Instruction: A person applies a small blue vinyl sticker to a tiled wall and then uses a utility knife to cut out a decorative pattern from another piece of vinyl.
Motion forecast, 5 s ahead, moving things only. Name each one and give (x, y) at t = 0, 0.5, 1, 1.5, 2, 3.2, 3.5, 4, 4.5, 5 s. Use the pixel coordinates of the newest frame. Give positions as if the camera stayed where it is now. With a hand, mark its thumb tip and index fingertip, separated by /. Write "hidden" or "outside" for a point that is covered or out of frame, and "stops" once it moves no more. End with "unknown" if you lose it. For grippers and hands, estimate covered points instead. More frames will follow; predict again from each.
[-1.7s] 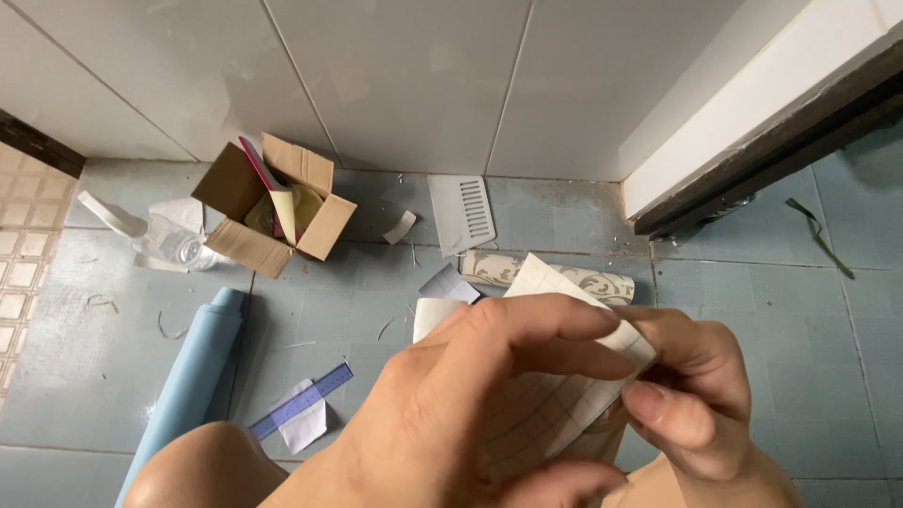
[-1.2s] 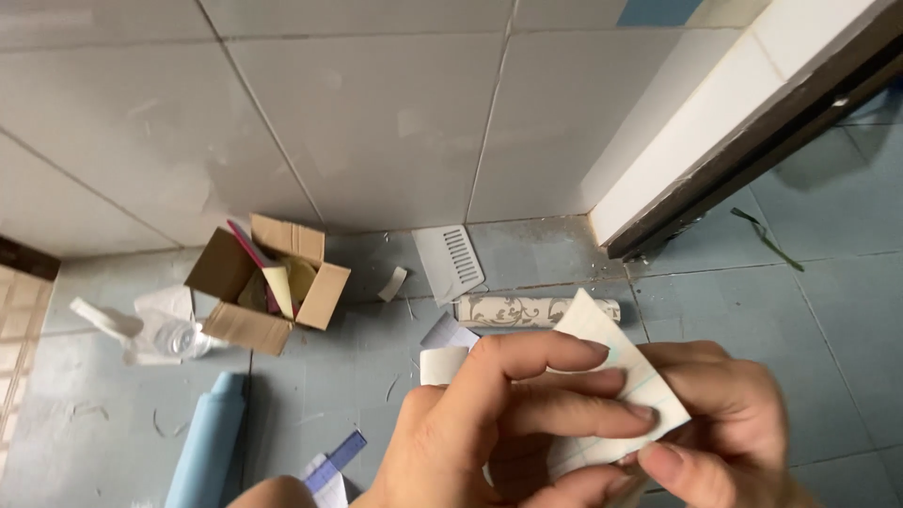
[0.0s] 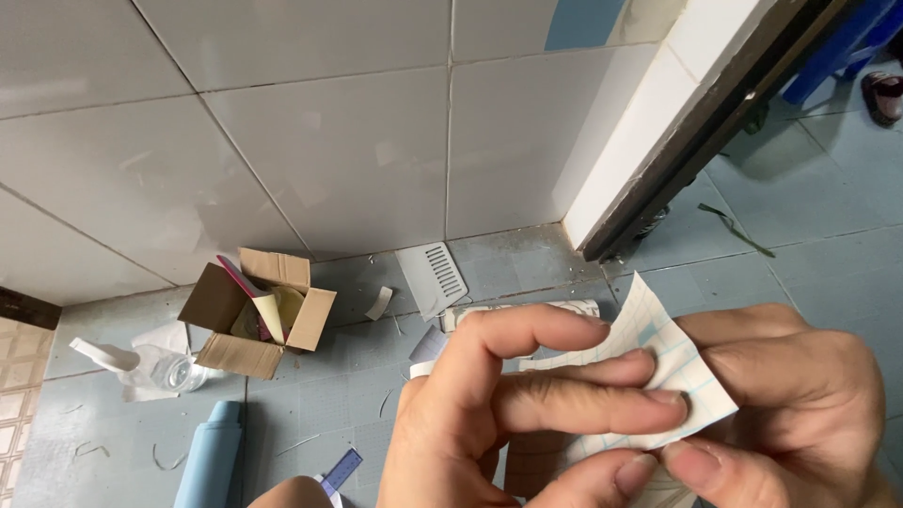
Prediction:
beige floral-patterned vinyl piece: (642, 395) (603, 382) (588, 370) (581, 376) (574, 381) (585, 323) (562, 312) (536, 269) (522, 273) (520, 267)
white gridded backing paper: (635, 381) (590, 357) (564, 330) (549, 331) (542, 331) (553, 273) (531, 269) (499, 265) (480, 266) (478, 269)
left hand: (649, 470)/(589, 346) (588, 406)/(557, 347) (570, 389)/(550, 342) (558, 395)/(529, 360) (555, 387)/(508, 342) (586, 329)/(533, 305) (548, 320)/(507, 306) (510, 306)/(468, 306) (502, 300)/(465, 300) (502, 303)/(461, 301)
right hand: (678, 461)/(654, 458) (622, 420)/(620, 430) (595, 414)/(610, 428) (591, 415)/(615, 427) (597, 404)/(609, 422) (599, 346)/(604, 362) (582, 330)/(578, 341) (526, 309)/(527, 311) (516, 305)/(521, 309) (514, 301)/(523, 311)

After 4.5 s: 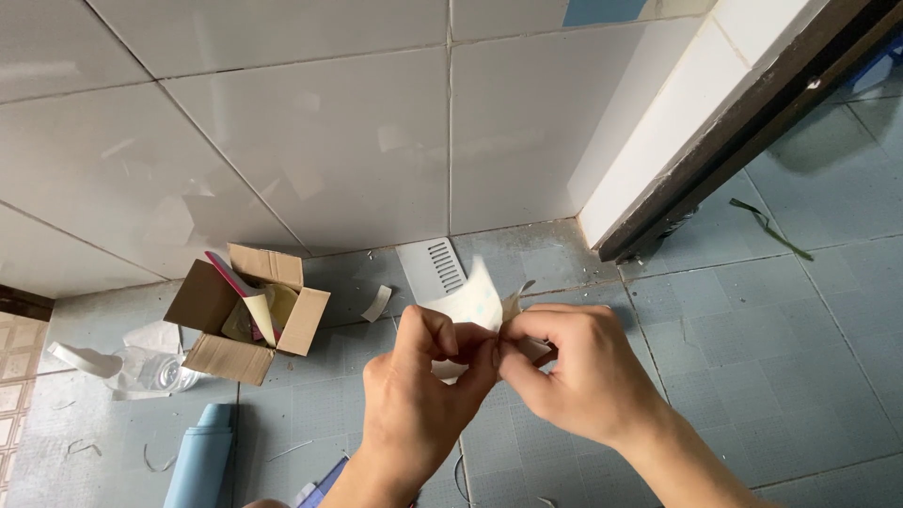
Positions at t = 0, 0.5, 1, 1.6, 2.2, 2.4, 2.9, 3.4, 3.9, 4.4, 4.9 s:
beige floral-patterned vinyl piece: (516, 317) (514, 310) (518, 335) (545, 303) (586, 273) (570, 284) (559, 294) (493, 287) (453, 315) (511, 285) (475, 279)
white gridded backing paper: (467, 308) (465, 310) (475, 337) (477, 306) (386, 336) (402, 367) (417, 405) (402, 407) stops
left hand: (492, 347)/(447, 353) (492, 348)/(443, 350) (476, 344)/(438, 341) (441, 328)/(401, 321) (354, 328)/(336, 317) (384, 356)/(379, 345) (378, 410)/(394, 400) (472, 312)/(479, 296) (482, 304)/(476, 317) (529, 263)/(533, 269) (396, 275)/(376, 219)
right hand: (508, 354)/(513, 359) (506, 350)/(515, 361) (532, 327)/(532, 336) (581, 298)/(584, 308) (644, 291)/(639, 301) (630, 299)/(626, 308) (611, 293)/(608, 298) (537, 290)/(530, 286) (547, 310)/(525, 309) (514, 320)/(454, 326) (495, 251)/(487, 251)

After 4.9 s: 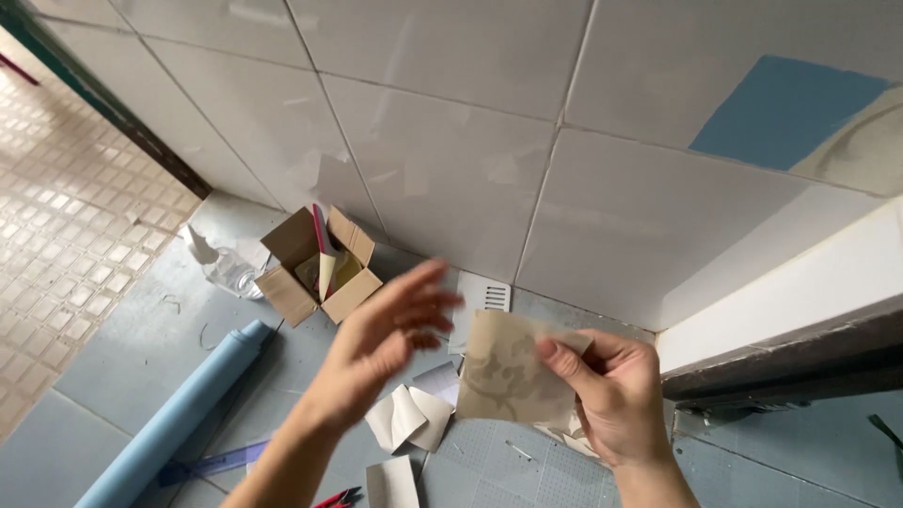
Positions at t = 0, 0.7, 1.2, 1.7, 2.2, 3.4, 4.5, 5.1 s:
beige floral-patterned vinyl piece: (518, 370) (436, 373) (422, 402) (421, 395) (431, 434) (417, 375) (425, 341) (465, 367)
red-handled snips: (337, 500) (337, 500) (337, 500) outside (318, 437) (249, 399) (261, 397) (292, 426)
left hand: (424, 341)/(447, 272) (398, 376)/(412, 377) (348, 463)/(352, 441) outside (383, 430)/(398, 426) (350, 393)/(343, 356) (356, 374)/(350, 349) (347, 431)/(370, 380)
right hand: (551, 353)/(545, 347) (490, 390)/(491, 359) (450, 411)/(449, 382) (446, 393)/(438, 378) (451, 422)/(429, 410) (428, 387)/(420, 358) (428, 339)/(447, 329) (479, 367)/(482, 331)

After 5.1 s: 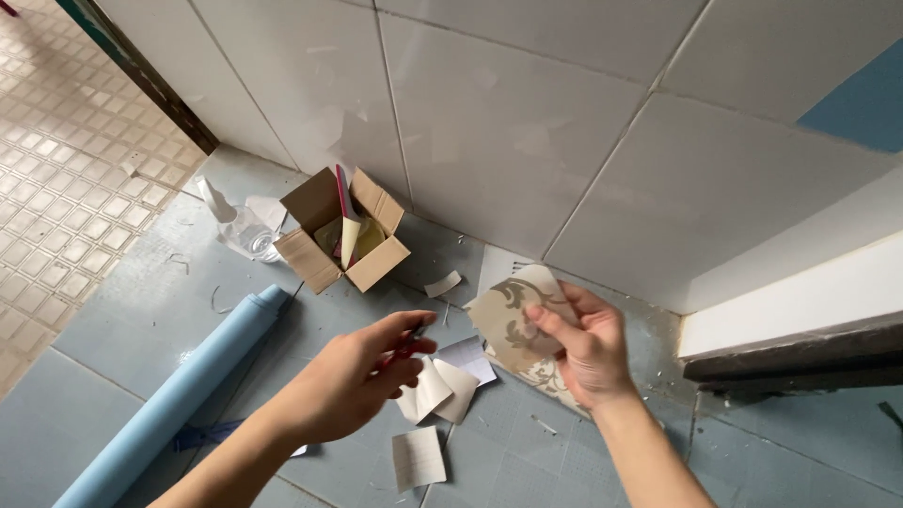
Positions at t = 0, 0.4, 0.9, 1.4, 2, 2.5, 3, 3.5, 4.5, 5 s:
beige floral-patterned vinyl piece: (521, 316) (530, 335) (532, 340) (531, 340) (527, 338) (528, 339) (529, 342) (550, 344) (567, 357) (561, 357)
red-handled snips: (399, 353) (449, 343) (452, 340) (447, 343) (451, 339) (451, 339) (434, 325) (427, 335) (469, 354) (468, 353)
left hand: (411, 369)/(428, 323) (457, 364)/(459, 350) (452, 359)/(461, 343) (449, 361)/(458, 345) (447, 359)/(459, 339) (448, 358)/(460, 339) (440, 334)/(449, 319) (460, 357)/(463, 334) (471, 370)/(484, 362) (468, 373)/(475, 367)
right hand: (537, 317)/(540, 282) (547, 335)/(551, 301) (545, 333)/(558, 305) (544, 334)/(558, 305) (541, 335)/(555, 304) (543, 334)/(558, 305) (541, 341)/(559, 304) (573, 353)/(588, 308) (592, 370)/(608, 316) (582, 368)/(597, 315)

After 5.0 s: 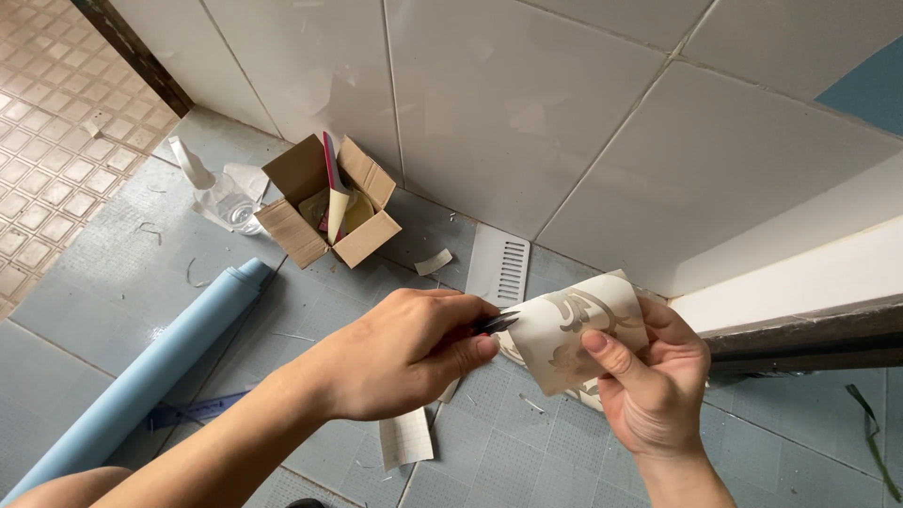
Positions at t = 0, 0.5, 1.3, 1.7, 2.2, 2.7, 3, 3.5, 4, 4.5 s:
red-handled snips: (488, 326) (477, 326) (479, 319) (477, 322) (482, 321) (491, 314) (489, 313) (488, 312) (495, 304) (499, 306)
left hand: (490, 347)/(492, 341) (478, 345)/(475, 348) (485, 333)/(484, 335) (481, 337)/(481, 335) (485, 339)/(483, 335) (493, 333)/(492, 321) (496, 330)/(491, 322) (502, 326)/(492, 325) (502, 318)/(496, 324) (504, 322)/(503, 318)
right hand: (600, 343)/(617, 289) (601, 341)/(621, 289) (590, 338)/(609, 290) (590, 337)/(607, 290) (590, 336)/(608, 289) (581, 336)/(599, 299) (585, 330)/(600, 296) (579, 327)/(596, 294) stops

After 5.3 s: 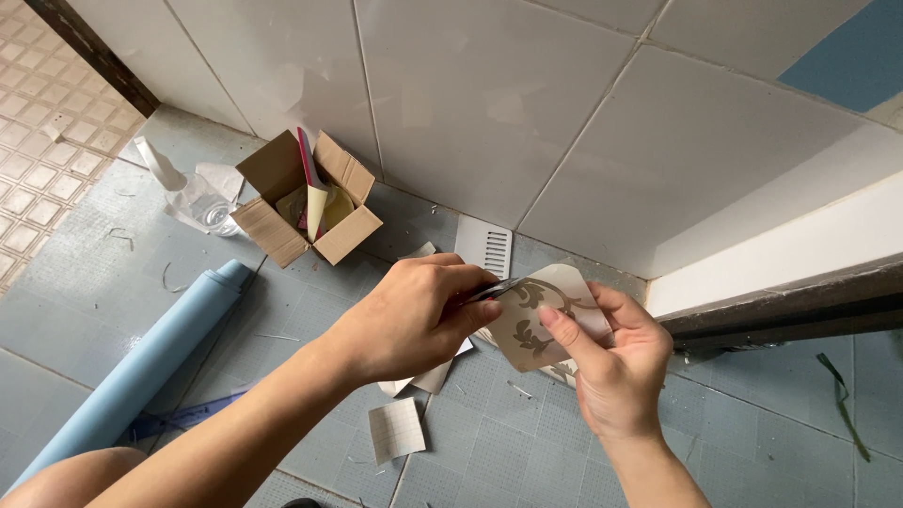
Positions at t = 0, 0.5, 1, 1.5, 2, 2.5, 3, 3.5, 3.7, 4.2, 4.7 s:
beige floral-patterned vinyl piece: (546, 317) (545, 320) (544, 319) (536, 321) (515, 342) (545, 327) (554, 324) (553, 330) stops
red-handled snips: (481, 295) (482, 298) (471, 301) (451, 277) (424, 255) (471, 306) (482, 327) stops
left hand: (490, 306)/(489, 296) (488, 313)/(488, 299) (479, 318)/(485, 300) (503, 316)/(485, 272) (478, 270)/(475, 262) (482, 324)/(483, 255) (494, 348)/(499, 301) (501, 339)/(510, 297) stops
right hand: (554, 322)/(568, 284) (552, 322)/(565, 286) (552, 319)/(563, 287) (547, 322)/(556, 286) (530, 341)/(533, 304) (572, 325)/(577, 296) (570, 331)/(583, 304) (562, 330)/(580, 303) (562, 327)/(576, 301) (557, 326)/(568, 303) (554, 324)/(563, 300)

